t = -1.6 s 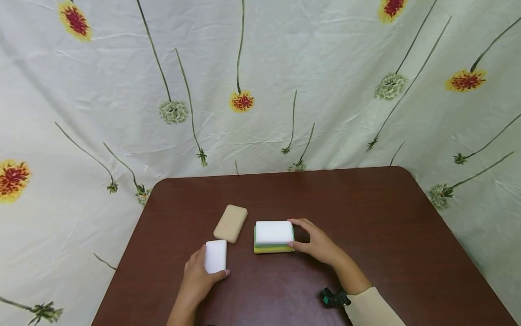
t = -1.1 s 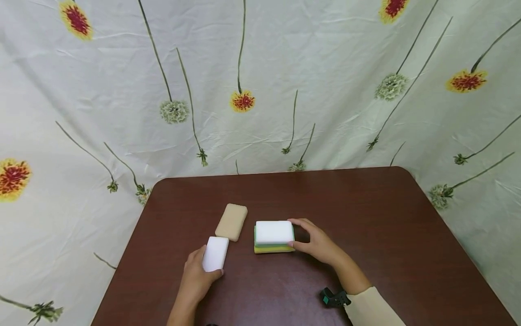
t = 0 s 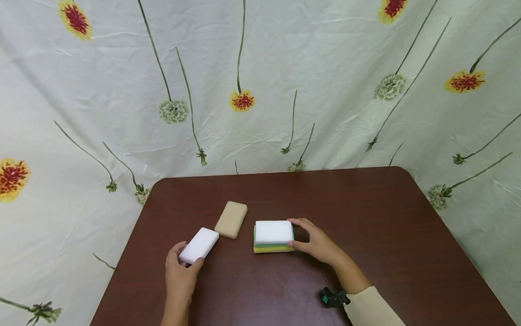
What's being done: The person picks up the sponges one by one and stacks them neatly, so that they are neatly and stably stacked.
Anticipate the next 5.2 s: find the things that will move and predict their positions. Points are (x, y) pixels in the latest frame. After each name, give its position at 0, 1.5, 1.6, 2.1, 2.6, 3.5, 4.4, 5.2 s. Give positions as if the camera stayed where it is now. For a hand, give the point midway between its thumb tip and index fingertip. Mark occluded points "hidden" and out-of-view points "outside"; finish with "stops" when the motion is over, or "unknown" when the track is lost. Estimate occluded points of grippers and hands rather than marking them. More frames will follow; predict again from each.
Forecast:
white sponge: (199, 246) (224, 224) (228, 223) (246, 219) (261, 218) (271, 220) stops
left hand: (183, 249) (201, 230) (204, 230) (221, 223) (236, 219) (246, 218) stops

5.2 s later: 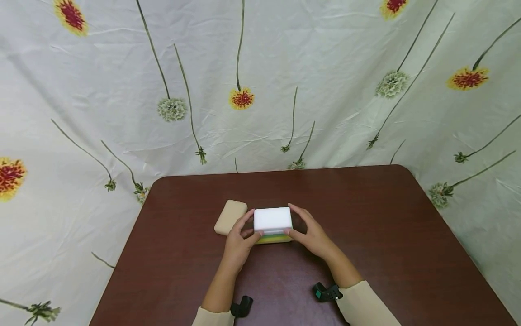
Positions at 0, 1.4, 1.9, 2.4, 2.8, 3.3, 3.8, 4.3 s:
left hand: (249, 220) (223, 215) (214, 218) (215, 224) stops

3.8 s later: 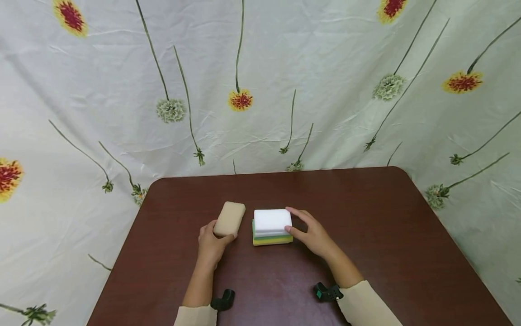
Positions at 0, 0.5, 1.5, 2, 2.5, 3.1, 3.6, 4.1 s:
beige sponge: (230, 220) (228, 220) (234, 208) (244, 207) (259, 212) (271, 216) stops
left hand: (216, 226) (214, 225) (214, 216) (219, 213) (232, 214) (243, 215) stops

